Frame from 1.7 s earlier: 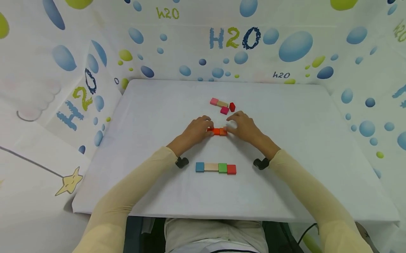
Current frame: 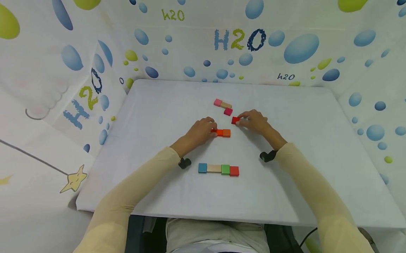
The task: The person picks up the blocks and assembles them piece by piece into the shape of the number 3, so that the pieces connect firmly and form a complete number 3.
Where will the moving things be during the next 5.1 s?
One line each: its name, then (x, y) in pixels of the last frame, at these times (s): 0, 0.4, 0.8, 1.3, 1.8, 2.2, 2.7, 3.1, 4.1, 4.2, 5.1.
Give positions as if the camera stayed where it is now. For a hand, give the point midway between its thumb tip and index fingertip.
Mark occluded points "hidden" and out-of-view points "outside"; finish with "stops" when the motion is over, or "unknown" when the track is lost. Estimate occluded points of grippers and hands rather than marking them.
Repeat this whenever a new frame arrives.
dark red square block: (235, 120) (229, 126) stops
magenta square block: (228, 111) (228, 111) (228, 111) (228, 111) (228, 111) (228, 112) (229, 114) (229, 119) stops
right hand: (233, 121) (227, 124) (227, 125) (227, 126) (230, 119) (228, 110) (227, 113) (227, 116) (227, 116) (228, 116) (224, 107)

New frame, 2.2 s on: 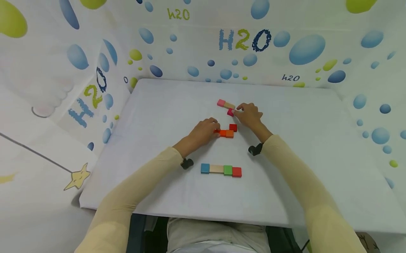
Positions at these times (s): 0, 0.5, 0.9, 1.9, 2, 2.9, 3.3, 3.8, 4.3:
magenta square block: (231, 112) (232, 114) (233, 119) stops
plain wooden rectangular block: (230, 106) (230, 106) (230, 106) (230, 106) (230, 106) (229, 107) (226, 113) (221, 116) (221, 117)
right hand: (231, 111) (231, 113) (230, 117) (230, 116) (231, 116) (228, 107) (225, 112) (220, 116) (220, 117)

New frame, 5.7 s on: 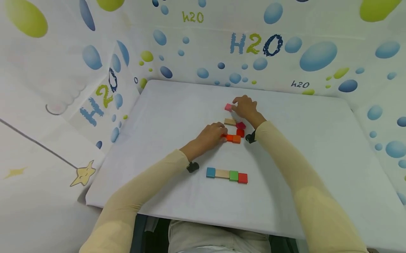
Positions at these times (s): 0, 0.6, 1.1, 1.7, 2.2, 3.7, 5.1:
light pink square block: (228, 108) (225, 111) (219, 116) (219, 119) stops
red square block: (243, 179) (243, 179) (243, 179) (243, 179) (243, 179) (243, 179) (243, 159)
right hand: (228, 106) (223, 111) (216, 115) (216, 117) (216, 119) (236, 134) (243, 160)

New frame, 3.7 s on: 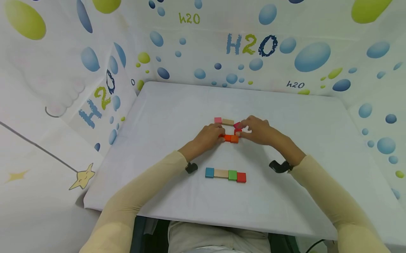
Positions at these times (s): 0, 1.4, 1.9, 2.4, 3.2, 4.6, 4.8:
red square block: (242, 177) (241, 157) (238, 147) stops
right hand: (233, 133) (241, 159) (237, 149) (237, 146) (237, 147) (230, 174) (232, 170)

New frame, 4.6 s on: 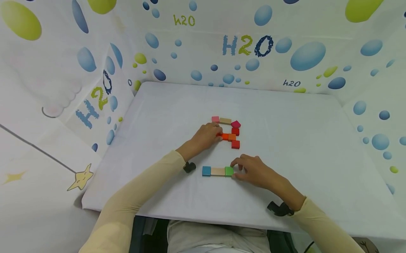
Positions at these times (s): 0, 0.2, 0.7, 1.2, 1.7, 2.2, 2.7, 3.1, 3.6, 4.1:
green square block: (229, 171) (230, 166) (235, 155) stops
plain wooden rectangular block: (218, 171) (218, 171) (218, 171) (218, 171) (218, 171) (218, 171) (221, 159) (222, 155) stops
right hand: (227, 173) (229, 169) (233, 158) (235, 156) (231, 157) (218, 173) (221, 161) (220, 158) stops

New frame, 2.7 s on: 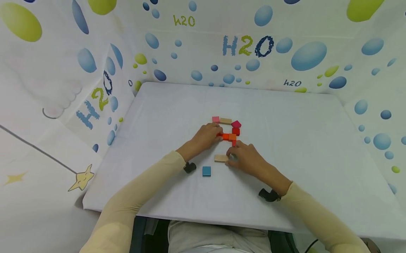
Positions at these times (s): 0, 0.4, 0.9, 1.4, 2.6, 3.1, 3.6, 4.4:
blue square block: (207, 171) (207, 171) (207, 171) (207, 171) (209, 162) (211, 155) stops
right hand: (221, 161) (221, 158) (222, 158) (223, 158) (206, 164) (208, 157) (209, 155) (211, 154)

